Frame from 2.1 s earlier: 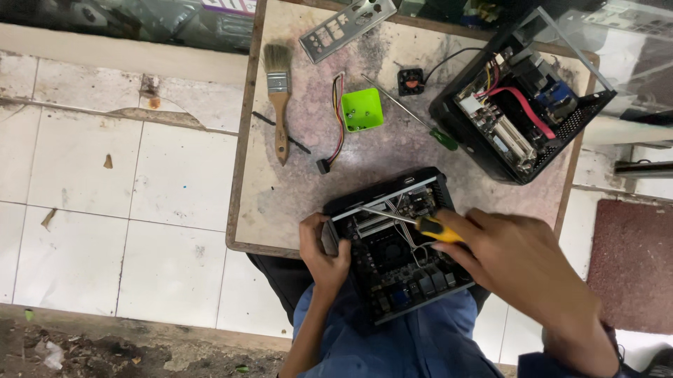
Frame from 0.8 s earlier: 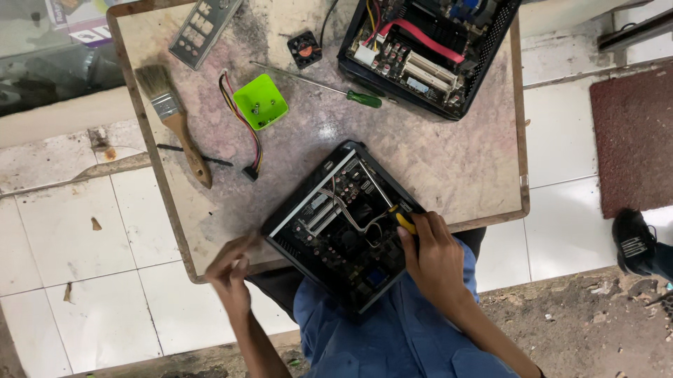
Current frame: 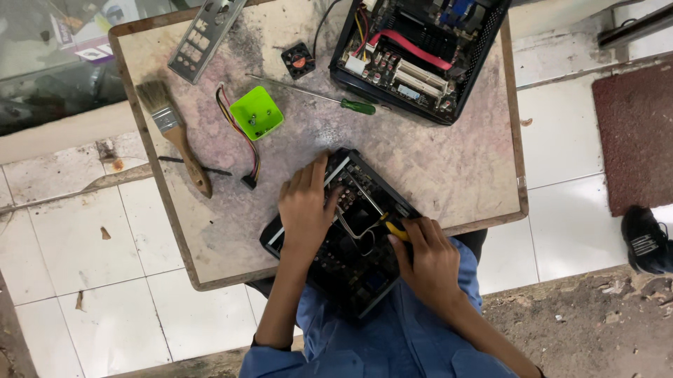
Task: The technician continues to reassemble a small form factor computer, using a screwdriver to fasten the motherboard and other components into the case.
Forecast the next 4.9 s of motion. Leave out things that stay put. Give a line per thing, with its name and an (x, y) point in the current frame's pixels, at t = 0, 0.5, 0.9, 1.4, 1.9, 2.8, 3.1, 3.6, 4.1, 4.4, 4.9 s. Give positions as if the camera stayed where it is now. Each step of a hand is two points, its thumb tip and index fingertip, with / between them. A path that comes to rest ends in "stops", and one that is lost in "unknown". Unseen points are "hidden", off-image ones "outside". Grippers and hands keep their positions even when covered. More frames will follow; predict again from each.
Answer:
yellow and black screwdriver: (388, 222) (387, 222) (386, 221) (402, 229) (400, 225) (388, 223) (388, 220) (391, 212) (396, 204) (425, 227) (458, 202)
left hand: (340, 187)/(325, 155) (335, 185)/(325, 156) (339, 181)/(327, 157) (402, 235)/(402, 216) (389, 222)/(386, 200) (332, 182)/(326, 161) (329, 184)/(324, 163) (327, 178)/(324, 158) (328, 176)/(322, 157) (323, 177)/(320, 155) (336, 242)/(325, 227)
right hand: (391, 236)/(401, 226) (389, 235)/(400, 224) (386, 234)/(397, 220) (397, 232)/(406, 224) (403, 247)/(427, 243) (395, 240)/(400, 235) (389, 238)/(399, 224) (400, 222)/(402, 212) (409, 221)/(412, 210) (430, 250)/(442, 228) (454, 222)/(470, 206)

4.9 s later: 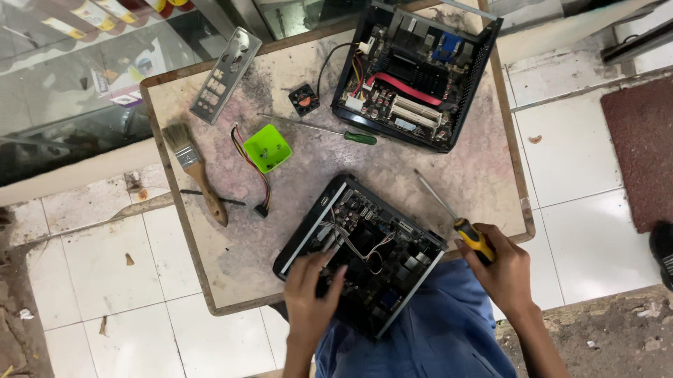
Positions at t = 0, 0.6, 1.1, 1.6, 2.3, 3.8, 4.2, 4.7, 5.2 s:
black computer case with white wires: (361, 256) (363, 257) (363, 253) (363, 252) (366, 258) (381, 258) stops
yellow and black screwdriver: (462, 226) (432, 199) (433, 200) (434, 198) (455, 228) (420, 217) (409, 212) (407, 212) (392, 202)
left hand: (344, 267)/(333, 253) (371, 271)/(350, 252) (371, 268)/(352, 250) (372, 266)/(353, 253) (308, 298)/(296, 290) (404, 253)/(378, 226) (402, 253)/(383, 229) (399, 249)/(383, 231) (403, 256)/(385, 232)
right hand: (459, 245)/(474, 229) (429, 214)/(437, 201) (428, 210)/(437, 201) (427, 208)/(439, 201) (420, 243)/(439, 241) (506, 266)/(449, 227) (481, 233)/(430, 211) (476, 229)/(427, 212) (413, 204)/(395, 214)

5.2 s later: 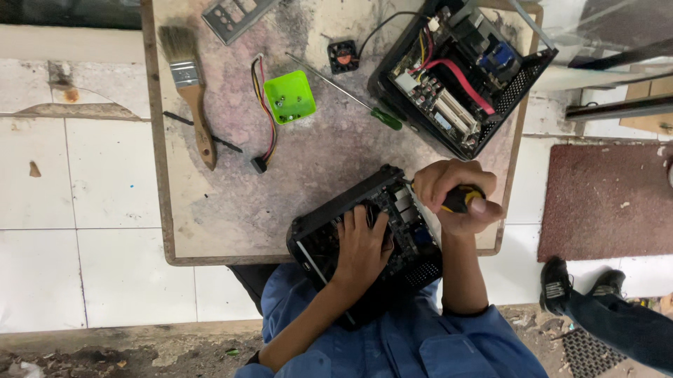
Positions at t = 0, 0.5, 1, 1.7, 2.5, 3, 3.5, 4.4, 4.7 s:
yellow and black screwdriver: (442, 195) (445, 188) (442, 208) (558, 241) (561, 233) (553, 278) (535, 299) (364, 109) (326, 109)
left hand: (389, 243)/(382, 216) (371, 205)/(372, 171) (418, 192)/(423, 193) (495, 251)/(525, 250) (534, 294)/(552, 285) (525, 357)/(558, 349) outside/(542, 374) (275, 211)/(291, 209) (277, 159)/(260, 127)
right hand: (472, 205)/(435, 208) (467, 212)/(453, 172) (489, 197)/(466, 208) (588, 186)/(573, 214) (545, 171)/(543, 195) (564, 191)/(555, 212) (557, 196)/(545, 217) (370, 120)/(375, 106) (337, 127)/(342, 102)

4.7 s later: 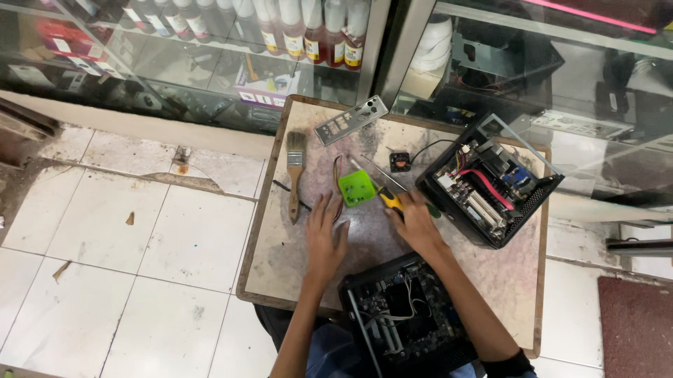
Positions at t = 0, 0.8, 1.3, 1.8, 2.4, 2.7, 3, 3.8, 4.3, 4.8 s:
yellow and black screwdriver: (385, 195) (374, 208) stops
green-handled screwdriver: (415, 197) (446, 218) (585, 351) outside (497, 277) (493, 271) (488, 274) (494, 254) (479, 249) hidden
left hand: (347, 222)/(342, 197) (373, 220)/(363, 192) (475, 343)/(463, 347) (449, 338)/(455, 347) (437, 329)/(449, 295) (434, 328)/(449, 295) (436, 325)/(449, 296) (441, 316)/(447, 300) (452, 254)/(456, 257) (451, 257)/(451, 257)
right hand: (389, 212)/(395, 195) (450, 227)/(446, 224) (620, 368)/(601, 342) outside (543, 306)/(496, 299) (531, 295)/(489, 294) (525, 300)/(484, 297) (509, 253)/(491, 271) (485, 248)/(481, 238) (474, 263)/(477, 261)

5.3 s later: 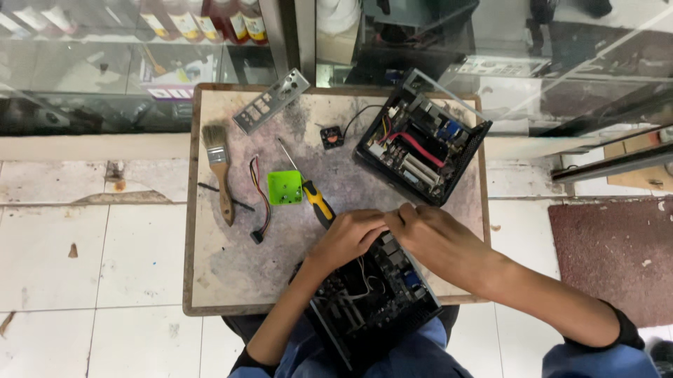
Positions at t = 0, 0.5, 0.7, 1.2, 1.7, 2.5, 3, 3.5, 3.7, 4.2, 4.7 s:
yellow and black screwdriver: (310, 190) (310, 190) (310, 190) (310, 190) (310, 190) (314, 185) (474, 217) (439, 258) (429, 251) (422, 243) (420, 243)
green-handled screwdriver: hidden hidden hidden hidden (411, 166) (324, 180) stops
left hand: (386, 226)/(399, 223) (383, 226)/(379, 242) (388, 224)/(399, 230) (376, 232)/(377, 217) (360, 237)/(356, 222) (317, 236)/(324, 233) (330, 230)/(335, 225) (340, 228)/(342, 223) stops
right hand: (413, 225)/(406, 227) (397, 236)/(383, 235) (393, 235)/(398, 228) (426, 228)/(422, 231) (413, 190)/(419, 187) (317, 205)/(326, 194) (542, 238)/(547, 242) (479, 285)/(453, 273) (440, 256)/(421, 251) (443, 250)/(423, 246) (440, 246)/(423, 242)

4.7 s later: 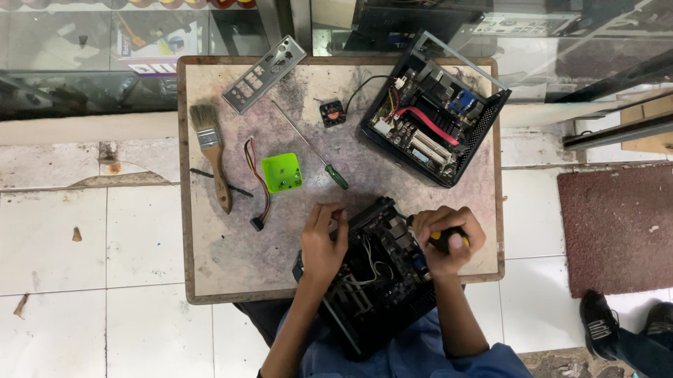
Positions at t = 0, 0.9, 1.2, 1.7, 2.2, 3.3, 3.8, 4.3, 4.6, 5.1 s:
black computer case with white wires: (370, 277) (369, 279) (372, 279) (377, 276) (374, 278) (430, 275) (582, 233) (631, 159) (586, 147) (480, 136)
black computer case with red cable: (433, 111) (433, 111) (433, 111) (433, 111) (433, 111) (433, 111) (434, 116) (434, 166) (414, 221) (382, 245)
yellow and black screwdriver: (433, 234) (412, 211) (462, 264) (377, 265) (222, 154) (257, 133) stops
small black cooling fan: (332, 113) (332, 113) (332, 113) (332, 113) (332, 113) (332, 113) (332, 113) (332, 113) (354, 127) (361, 138)
left hand: (341, 214)/(344, 208) (365, 224)/(361, 214) (357, 230)/(356, 219) (369, 278)/(365, 262) (222, 181)/(223, 171) (344, 183)/(335, 167) (432, 150)/(356, 143) (405, 195)/(354, 167) (368, 242)/(344, 216) (331, 256)/(320, 227)
right hand: (455, 237)/(436, 231) (440, 216)/(426, 200) (564, 306)/(482, 285) (486, 276)/(465, 237) (420, 275)/(417, 250) (489, 298)/(478, 289) (633, 282)/(620, 301) (650, 223)/(650, 246) (607, 205)/(610, 213) (517, 179)/(510, 182)

